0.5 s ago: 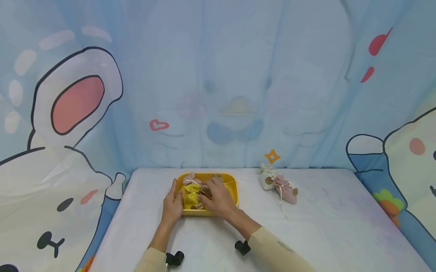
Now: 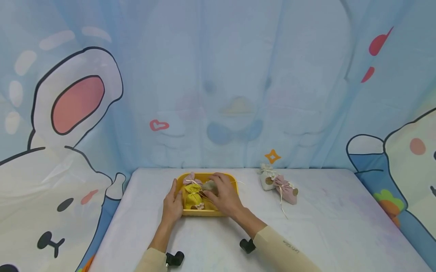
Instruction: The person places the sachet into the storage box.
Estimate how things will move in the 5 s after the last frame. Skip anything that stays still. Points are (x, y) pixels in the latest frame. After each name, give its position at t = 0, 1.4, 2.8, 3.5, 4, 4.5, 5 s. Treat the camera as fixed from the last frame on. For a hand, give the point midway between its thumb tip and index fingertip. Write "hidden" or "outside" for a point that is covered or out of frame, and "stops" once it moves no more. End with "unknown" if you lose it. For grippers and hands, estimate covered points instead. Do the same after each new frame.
pink sachet: (286, 190) (286, 190) (286, 190) (283, 186) (281, 183) stops
right hand: (219, 183) (242, 176) (268, 173) (281, 174) (287, 177) (289, 177) (290, 181)

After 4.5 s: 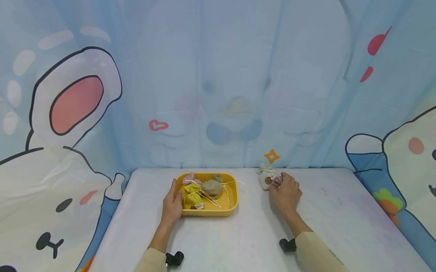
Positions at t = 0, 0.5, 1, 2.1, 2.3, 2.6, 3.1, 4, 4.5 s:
pink sachet: (280, 183) (279, 184) (281, 182) (270, 174) (267, 173) (262, 174) (256, 175) (245, 175) (239, 178)
right hand: (289, 177) (289, 180) (291, 178) (279, 169) (275, 168) (271, 172) (263, 169) (253, 169) (246, 172)

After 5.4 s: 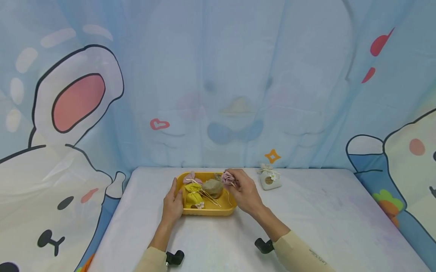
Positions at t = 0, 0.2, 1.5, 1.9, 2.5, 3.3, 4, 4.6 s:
pink sachet: (230, 181) (226, 181) (217, 186) (214, 189) (211, 194) (210, 196) stops
right hand: (236, 177) (234, 178) (228, 182) (226, 186) (222, 191) stops

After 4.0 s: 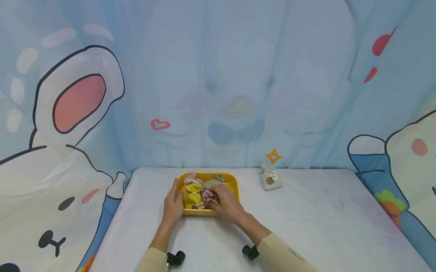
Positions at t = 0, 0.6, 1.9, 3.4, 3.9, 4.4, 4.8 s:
right hand: (220, 196) (221, 193) (240, 177) (264, 174) (272, 173) (275, 173) (277, 173)

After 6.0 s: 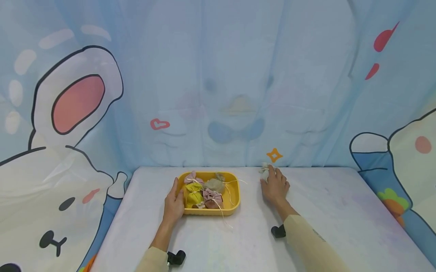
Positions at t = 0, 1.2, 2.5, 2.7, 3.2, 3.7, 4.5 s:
white sachet: (266, 175) (266, 173) (246, 168) (245, 168) (240, 169) (237, 171) (228, 179)
right hand: (277, 171) (277, 169) (257, 165) (255, 165) (251, 165) (247, 167) (237, 174)

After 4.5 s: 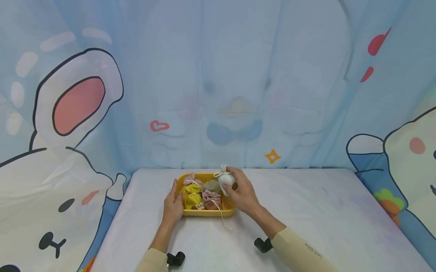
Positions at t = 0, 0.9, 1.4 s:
white sachet: (227, 180) (225, 186) (226, 189)
right hand: (236, 175) (234, 183) (236, 186)

